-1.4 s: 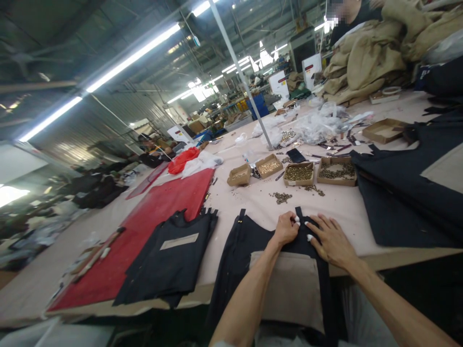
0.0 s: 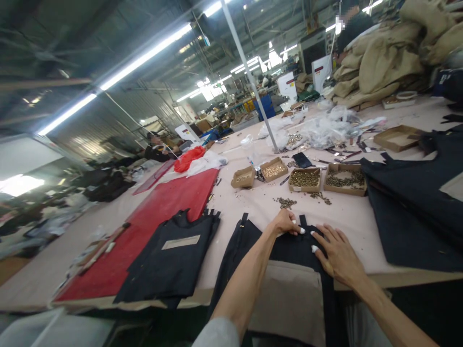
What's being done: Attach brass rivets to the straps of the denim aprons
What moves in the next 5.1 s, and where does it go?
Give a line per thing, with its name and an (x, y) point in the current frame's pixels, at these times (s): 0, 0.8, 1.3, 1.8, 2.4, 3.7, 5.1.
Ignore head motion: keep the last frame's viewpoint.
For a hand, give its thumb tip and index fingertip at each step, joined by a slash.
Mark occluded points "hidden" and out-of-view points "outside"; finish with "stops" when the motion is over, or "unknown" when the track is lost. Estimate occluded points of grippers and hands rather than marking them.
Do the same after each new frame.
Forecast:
left hand: (306, 234)/(296, 226) (288, 213)/(291, 209) (293, 213)/(294, 207) (304, 233)/(307, 231) (303, 232)/(302, 229) (305, 233)/(307, 231) (310, 232)/(306, 228)

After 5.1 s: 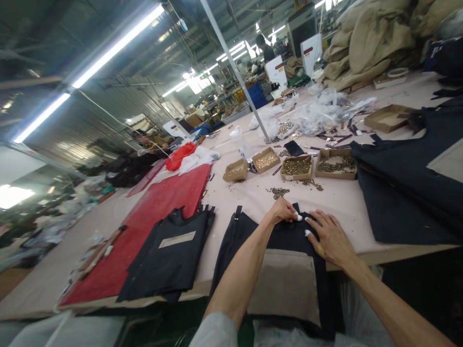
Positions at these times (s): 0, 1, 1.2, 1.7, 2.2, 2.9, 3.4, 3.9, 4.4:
dark denim apron with beige pocket: (273, 270) (267, 282) (264, 286) outside (251, 343) (274, 278) (275, 271) stops
left hand: (301, 220)/(297, 217) (319, 260)/(305, 250) (321, 262)/(306, 251) outside/(224, 339) (160, 295)/(166, 291) (270, 214)/(274, 209) (279, 207)/(284, 202) (296, 216)/(299, 212) (296, 215)/(295, 210)
right hand: (312, 234)/(306, 220) (318, 232)/(315, 221) (310, 236)/(308, 222) (290, 244)/(287, 232) unknown

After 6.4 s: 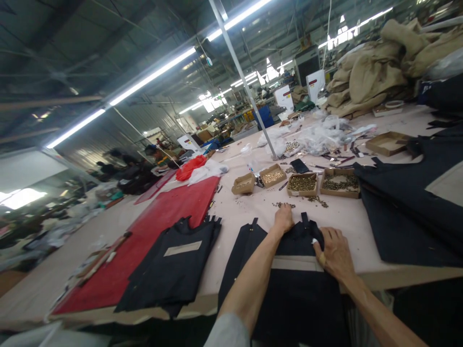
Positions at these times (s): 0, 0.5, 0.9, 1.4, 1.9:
left hand: (289, 219)/(290, 209) (303, 229)/(308, 225) (305, 228)/(307, 224) (309, 229)/(302, 223) (310, 229)/(302, 225)

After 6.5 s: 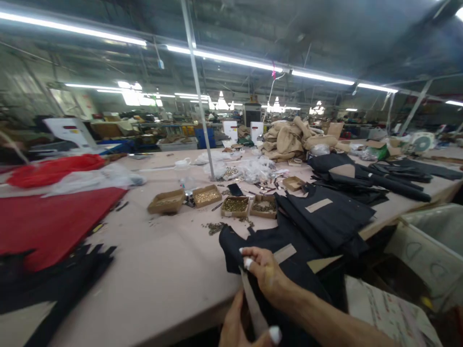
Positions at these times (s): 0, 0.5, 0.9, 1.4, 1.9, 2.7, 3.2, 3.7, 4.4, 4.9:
dark denim apron with beige pocket: (286, 280) (229, 343) (210, 340) (205, 335) (208, 331) (210, 329) (209, 331) (211, 327) (209, 326) (210, 323)
right hand: (241, 262)/(241, 256) (243, 293)/(238, 274) (249, 290)/(244, 275) (248, 283)/(243, 270) (250, 279)/(244, 267) stops

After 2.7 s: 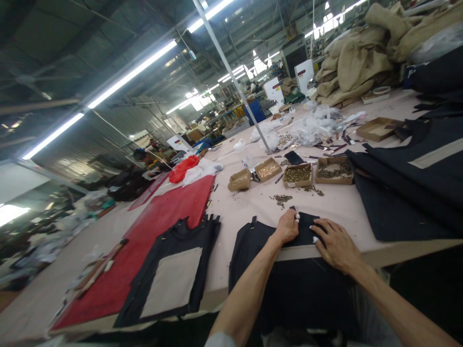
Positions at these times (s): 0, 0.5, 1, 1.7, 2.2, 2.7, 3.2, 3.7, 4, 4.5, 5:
left hand: (294, 222)/(298, 217) (295, 221)/(295, 218) (296, 221)/(289, 217) (300, 222)/(290, 218) (279, 210)/(282, 206) (281, 213)/(285, 211) (282, 215)/(284, 206) (291, 224)/(295, 219) (293, 223)/(291, 219) (298, 223)/(287, 217) (296, 222)/(286, 220)

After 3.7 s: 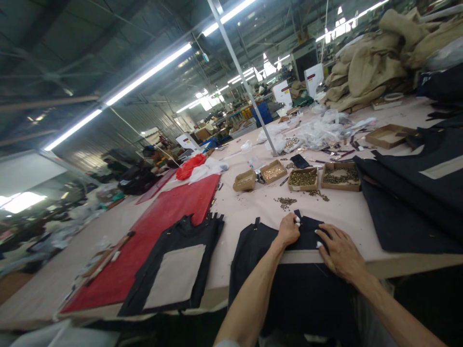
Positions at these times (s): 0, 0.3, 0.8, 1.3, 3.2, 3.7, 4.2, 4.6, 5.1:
dark denim apron with beige pocket: (291, 280) (291, 278) (292, 275) (292, 277) (216, 300) (281, 277) (282, 276) (281, 272) (282, 269)
left hand: (296, 226)/(299, 222) (297, 225)/(295, 221) (302, 226)/(292, 219) (301, 225)/(290, 222) (166, 306)/(167, 278) (229, 268)/(227, 260) (280, 227)/(283, 225) (285, 214)/(289, 210) (285, 216)/(285, 207)
right hand: (325, 246)/(316, 232) (325, 246)/(317, 232) (324, 245)/(316, 230) (328, 244)/(323, 229) (284, 259)/(285, 255) (323, 249)/(323, 230) (324, 248)/(312, 241) (322, 245)/(311, 237) (324, 244)/(312, 236)

